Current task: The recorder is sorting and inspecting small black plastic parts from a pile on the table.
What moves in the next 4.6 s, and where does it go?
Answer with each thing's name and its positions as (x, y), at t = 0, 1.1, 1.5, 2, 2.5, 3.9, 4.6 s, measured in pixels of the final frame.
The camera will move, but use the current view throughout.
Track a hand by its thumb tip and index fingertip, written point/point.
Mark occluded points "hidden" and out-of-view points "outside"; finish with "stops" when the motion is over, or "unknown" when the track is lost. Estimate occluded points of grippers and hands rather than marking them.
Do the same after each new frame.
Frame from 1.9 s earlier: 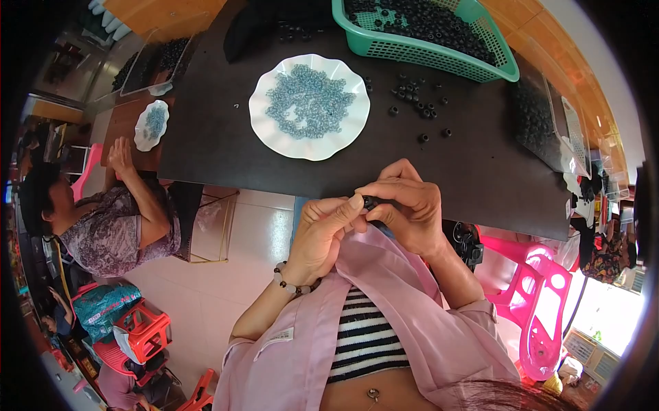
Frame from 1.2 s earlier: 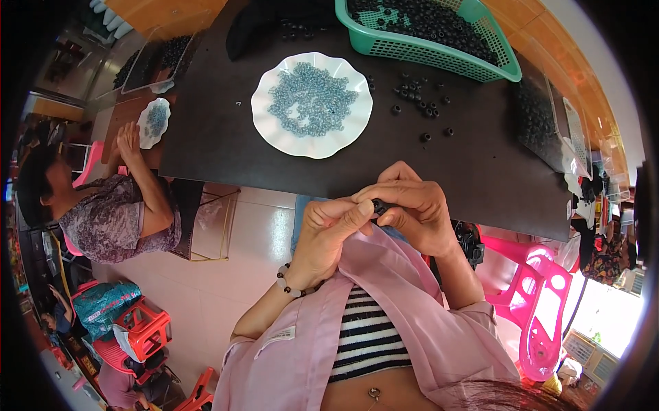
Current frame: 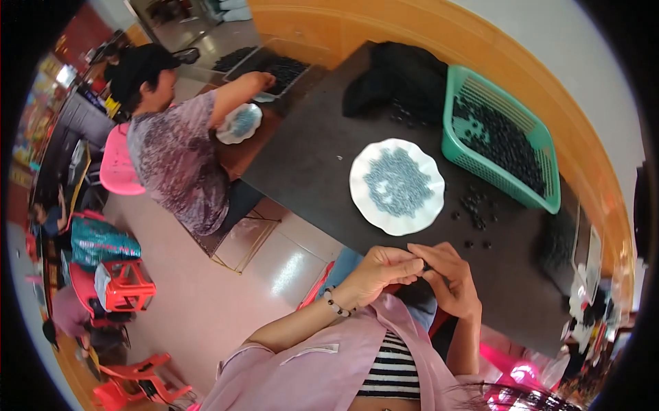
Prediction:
black plastic ring socket: (425, 266) (414, 245) (418, 249) (417, 251) (420, 257) (420, 266) (419, 267)
small black plastic cap: hidden (434, 247) (438, 249) (436, 253) (440, 257) (427, 269) (425, 269)
left hand: (414, 261)/(421, 264) (405, 247)/(415, 247) (410, 249)/(420, 252) (408, 250)/(420, 253) (410, 254)/(421, 259) (413, 264)/(418, 268) (415, 267)/(418, 268)
right hand: (423, 278)/(416, 250) (438, 249)/(437, 240) (440, 254)/(440, 243) (438, 256)/(437, 246) (446, 256)/(441, 253) (431, 269)/(435, 268) (429, 271)/(432, 269)

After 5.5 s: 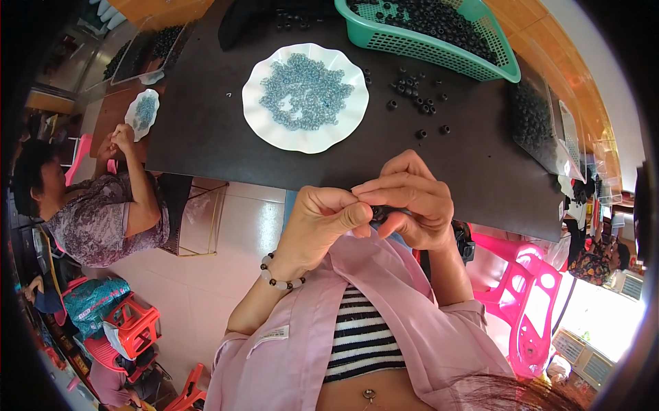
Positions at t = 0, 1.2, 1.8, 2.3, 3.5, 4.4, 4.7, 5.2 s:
black plastic ring socket: (376, 214) (383, 220) (385, 229) (382, 208) (382, 183) hidden hidden hidden
small black plastic cap: (381, 214) (388, 221) (389, 229) (386, 209) (384, 184) hidden hidden hidden
left hand: (365, 207)/(369, 218) (373, 217)/(376, 229) (377, 226)/(377, 236) (373, 207)/(376, 217) (369, 183)/(383, 184) (350, 163)/(363, 169) stops
right hand: (383, 238)/(366, 195) (386, 241)/(371, 199) (380, 248)/(374, 209) (384, 235)/(372, 189) (393, 189)/(372, 176) (563, 116)/(568, 110) (475, 107)/(478, 101) (449, 103)/(447, 92)

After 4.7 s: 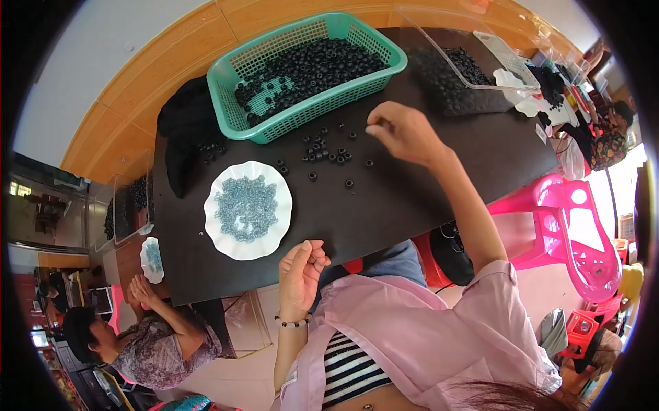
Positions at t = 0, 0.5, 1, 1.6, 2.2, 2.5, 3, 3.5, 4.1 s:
black plastic ring socket: hidden (360, 130) (351, 123) (332, 136) (317, 153) (331, 136) hidden hidden (294, 245)
left hand: (304, 244)/(318, 243) (306, 243)/(321, 243) (308, 245)/(322, 241) (324, 229)/(328, 230) (329, 222)/(326, 229) (331, 217)/(326, 226) (331, 220)/(325, 225) (331, 227)/(330, 234) (289, 250)/(310, 236)
right hand: (379, 126)/(377, 119) (362, 135)/(354, 128) (345, 130)/(345, 118) (329, 143)/(324, 132) (318, 158)/(313, 147) (327, 140)/(324, 129) (345, 121)/(340, 110) (346, 128)/(339, 116) (294, 252)/(284, 249)

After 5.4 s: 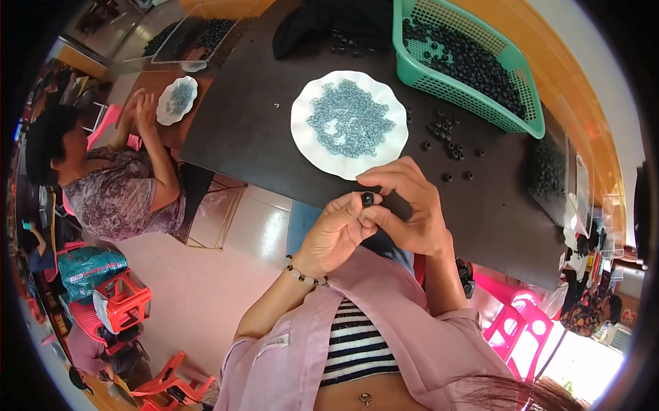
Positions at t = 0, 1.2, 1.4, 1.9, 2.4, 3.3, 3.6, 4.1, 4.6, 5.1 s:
black plastic ring socket: (368, 198) (371, 221) (367, 214) (289, 231) (286, 232) (344, 178) (349, 179) (358, 176) (384, 187) (393, 194)
left hand: (351, 192)/(374, 195) (356, 215)/(377, 211) (355, 214)/(372, 213) (281, 233)/(293, 232) (284, 235)/(287, 229) (333, 180)/(347, 176) (339, 184)/(352, 178) (350, 179)/(360, 174) (373, 183)/(388, 189) (383, 189)/(396, 196)
right hand: (369, 210)/(367, 183) (376, 230)/(373, 213) (381, 217)/(377, 200) (351, 129)/(341, 126) (338, 128)/(336, 126) (372, 177)/(371, 171) (369, 189)/(368, 184) (368, 182)/(369, 173) (460, 160)/(460, 155) (464, 173)/(464, 164)

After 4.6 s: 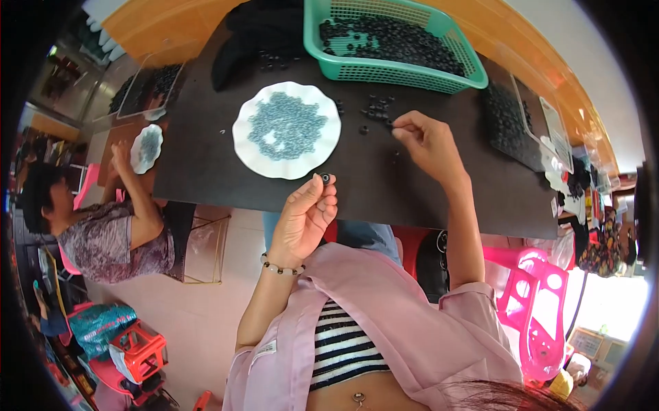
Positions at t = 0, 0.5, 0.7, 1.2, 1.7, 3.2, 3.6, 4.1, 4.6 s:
black plastic ring socket: (325, 178) (340, 183) (343, 182) (338, 188) (329, 193) (333, 180) (347, 183) (348, 191) (345, 193)
small black plastic cap: hidden hidden hidden hidden hidden (363, 140) (362, 178) (356, 189) (348, 192)
left hand: (313, 176)/(331, 179) (328, 180)/(344, 184) (331, 180)/(347, 183) (328, 186)/(343, 188) (319, 194)/(334, 193) (324, 180)/(341, 178) (334, 184)/(349, 185) (335, 191)/(346, 196) (336, 195)/(345, 199)
right hand: (401, 133)/(401, 128) (413, 145)/(411, 137) (406, 143)/(404, 135) (373, 130)/(367, 124) (345, 114)/(337, 111) (367, 134)/(362, 135) (368, 171)/(365, 173) (362, 187)/(360, 184) (355, 189)/(351, 185)

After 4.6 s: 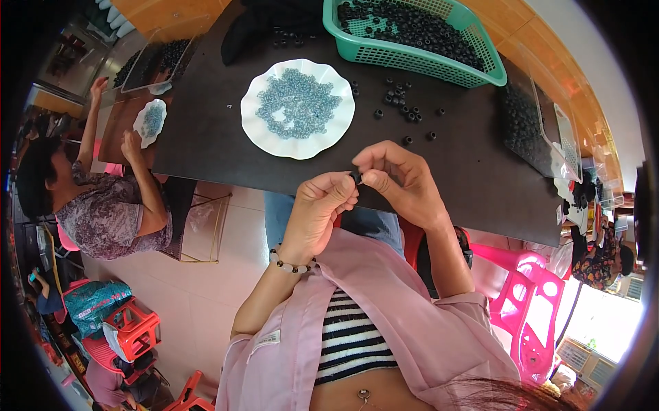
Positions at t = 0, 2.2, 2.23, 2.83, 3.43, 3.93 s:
black plastic ring socket: (355, 178) (440, 113) (440, 113) (437, 116) (430, 117) (430, 117)
black cloth: (273, 14) outside outside outside outside outside
left hand: (345, 179)/(354, 184) (252, 7)/(247, 13) (252, 1)/(247, 8) outside (295, 17)/(263, 5) (303, 1)/outside
right hand: (366, 174)/(361, 169) (445, 111)/(438, 111) (443, 112)/(437, 111) (435, 116)/(434, 115) (429, 117)/(430, 116) (428, 116)/(431, 115)

